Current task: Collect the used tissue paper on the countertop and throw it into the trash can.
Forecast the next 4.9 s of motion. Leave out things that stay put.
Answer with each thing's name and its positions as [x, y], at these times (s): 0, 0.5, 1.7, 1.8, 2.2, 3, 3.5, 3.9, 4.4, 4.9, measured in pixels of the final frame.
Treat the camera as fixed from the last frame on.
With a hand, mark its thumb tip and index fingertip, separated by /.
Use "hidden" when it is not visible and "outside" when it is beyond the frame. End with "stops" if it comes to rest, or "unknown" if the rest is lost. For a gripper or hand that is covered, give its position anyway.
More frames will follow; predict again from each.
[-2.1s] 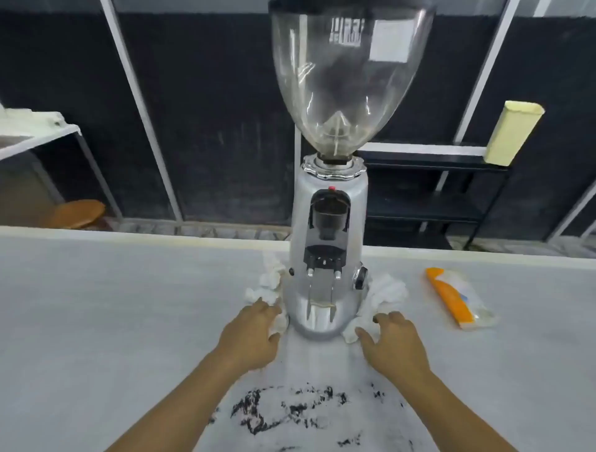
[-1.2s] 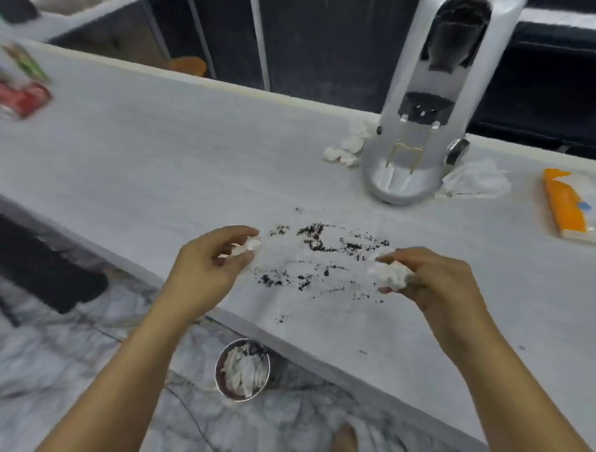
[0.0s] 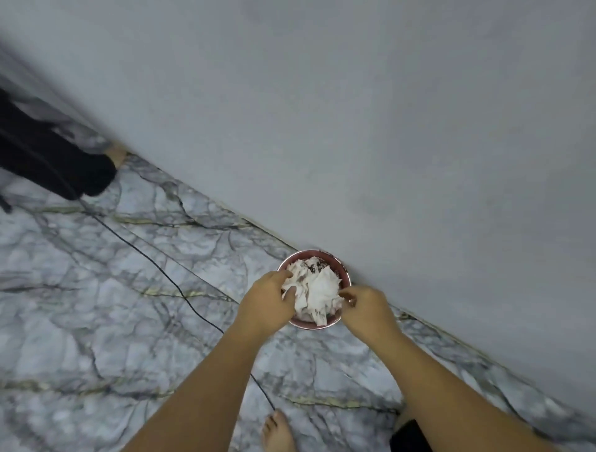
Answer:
small crumpled white tissue: outside outside outside outside hidden [283, 294] [291, 293] [293, 285] hidden hidden
large crumpled white tissue: hidden hidden outside outside hidden [354, 329] [323, 298] [321, 291] stops

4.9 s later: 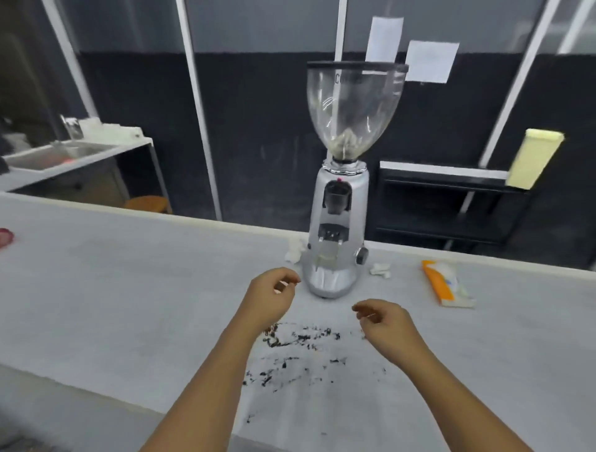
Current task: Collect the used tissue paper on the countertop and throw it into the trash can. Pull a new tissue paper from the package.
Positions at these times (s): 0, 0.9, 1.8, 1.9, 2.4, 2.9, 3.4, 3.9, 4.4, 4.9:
crumpled white tissue: [295, 251] [303, 254] [203, 351] [171, 390] outside outside hidden hidden hidden hidden
small white tissue scrap: [380, 270] hidden [312, 347] [276, 382] outside outside hidden hidden hidden hidden
left hand: [290, 285]/[301, 283] [295, 256]/[299, 255] [193, 359]/[197, 361] [163, 401]/[163, 404] outside outside outside outside [420, 294]/[428, 291] [412, 276]/[418, 268]
right hand: [367, 319]/[351, 311] [372, 274]/[372, 279] [315, 353]/[306, 351] [270, 386]/[261, 383] outside outside outside outside [466, 307]/[466, 297] [455, 285]/[456, 290]

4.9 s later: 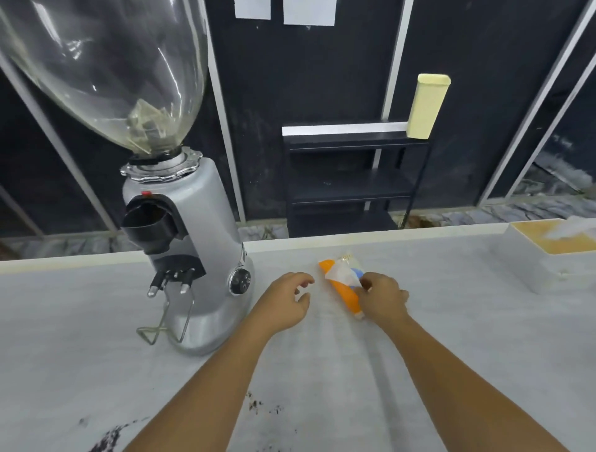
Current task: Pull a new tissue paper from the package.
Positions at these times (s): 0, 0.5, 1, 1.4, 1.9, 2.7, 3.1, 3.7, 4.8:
orange tissue package: [345, 283] [349, 296] [355, 296] [356, 294] [349, 300] [346, 282] [341, 281] [338, 305] [357, 297]
fresh white tissue sheet: [342, 272] [345, 280] [354, 275] [354, 268] [354, 268] [356, 242] [353, 244] [349, 267] [361, 253]
left hand: [307, 294]/[314, 280] [327, 279]/[329, 281] [322, 266]/[329, 266] [320, 253]/[325, 254] [326, 263]/[335, 263] [331, 253]/[336, 242] [335, 244]/[325, 237] [333, 260]/[325, 259] [327, 246]/[332, 241]
right hand: [361, 287]/[363, 292] [366, 272]/[359, 269] [383, 257]/[380, 263] [376, 269]/[375, 261] [363, 276]/[371, 272] [363, 247]/[373, 241] [367, 261]/[367, 235] [373, 267]/[369, 270] [390, 227]/[388, 218]

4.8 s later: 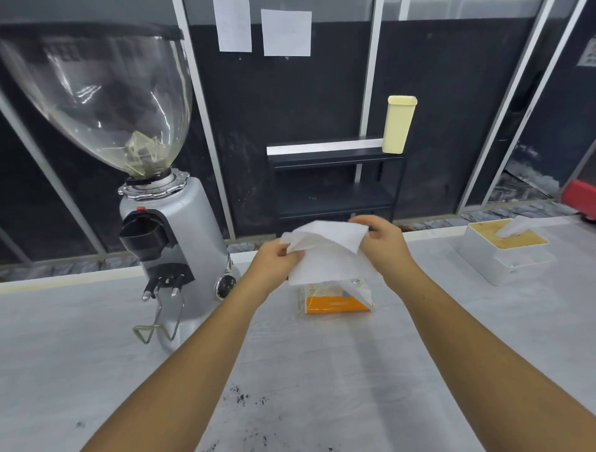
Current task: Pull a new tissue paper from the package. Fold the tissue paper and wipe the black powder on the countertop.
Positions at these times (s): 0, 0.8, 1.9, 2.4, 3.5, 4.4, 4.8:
fresh white tissue sheet: [328, 252] [346, 329] [354, 382] [356, 393] outside outside outside
left hand: [300, 248]/[305, 244] [323, 320]/[322, 302] [309, 383]/[332, 381] [344, 407]/[336, 399] outside outside outside
right hand: [352, 229]/[350, 221] [362, 317]/[356, 301] [401, 377]/[374, 381] [386, 391]/[376, 377] [400, 433]/[376, 433] [397, 437]/[373, 447] [394, 440]/[358, 440]

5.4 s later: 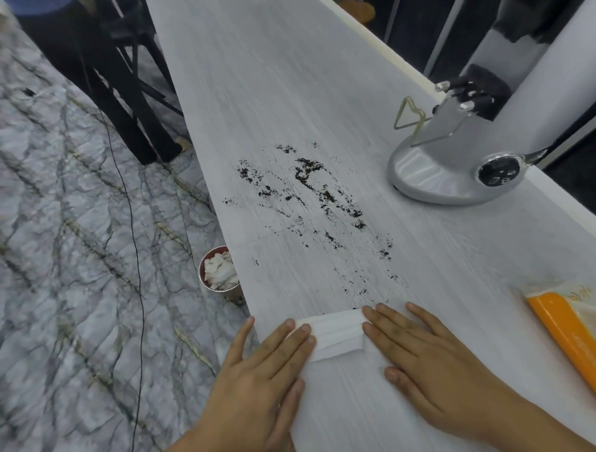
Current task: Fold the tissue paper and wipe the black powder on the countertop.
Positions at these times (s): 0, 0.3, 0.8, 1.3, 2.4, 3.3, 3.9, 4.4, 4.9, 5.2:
fresh white tissue sheet: [333, 334] [300, 275] [254, 183] [246, 163] [412, 383] [347, 235] [299, 156] [307, 176] [367, 344] [371, 431]
black powder: [303, 196] [304, 193] [281, 175] [263, 146] [311, 178] [301, 151] [278, 140] [274, 149] stops
left hand: [299, 382]/[311, 339] [269, 315]/[279, 280] [228, 211]/[235, 186] [225, 181]/[229, 168] [382, 446]/[385, 390] [329, 278]/[326, 247] [284, 183]/[285, 168] [295, 210]/[293, 188] [355, 434]/[347, 366] outside
right hand: [387, 366]/[369, 320] [347, 296]/[331, 261] [289, 194]/[281, 176] [277, 175]/[270, 158] [479, 426]/[451, 368] [394, 242]/[373, 220] [323, 161]/[321, 149] [338, 193]/[333, 172] [414, 380]/[396, 331] outside/[406, 418]

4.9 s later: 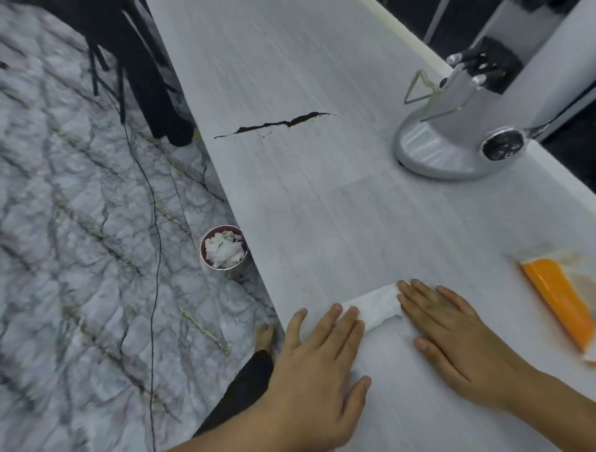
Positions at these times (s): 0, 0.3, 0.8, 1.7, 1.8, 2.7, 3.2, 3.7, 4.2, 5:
fresh white tissue sheet: [375, 307] [380, 380] [308, 284] [242, 139] [242, 139] [268, 179] [318, 76] [357, 82] [364, 87] [353, 88]
left hand: [367, 381]/[357, 326] outside/[354, 408] [284, 329]/[282, 291] [219, 166]/[227, 151] [220, 167]/[228, 152] [228, 174]/[245, 177] [298, 60]/[305, 64] [343, 63]/[353, 65] [348, 66]/[365, 69] [332, 77]/[356, 73]
right hand: [418, 336]/[401, 294] [435, 421]/[411, 368] [350, 311]/[334, 278] [271, 146]/[265, 131] [269, 148]/[265, 132] [294, 197]/[288, 188] [341, 105]/[337, 85] [365, 110]/[375, 99] [381, 110]/[391, 93] [353, 107]/[374, 97]

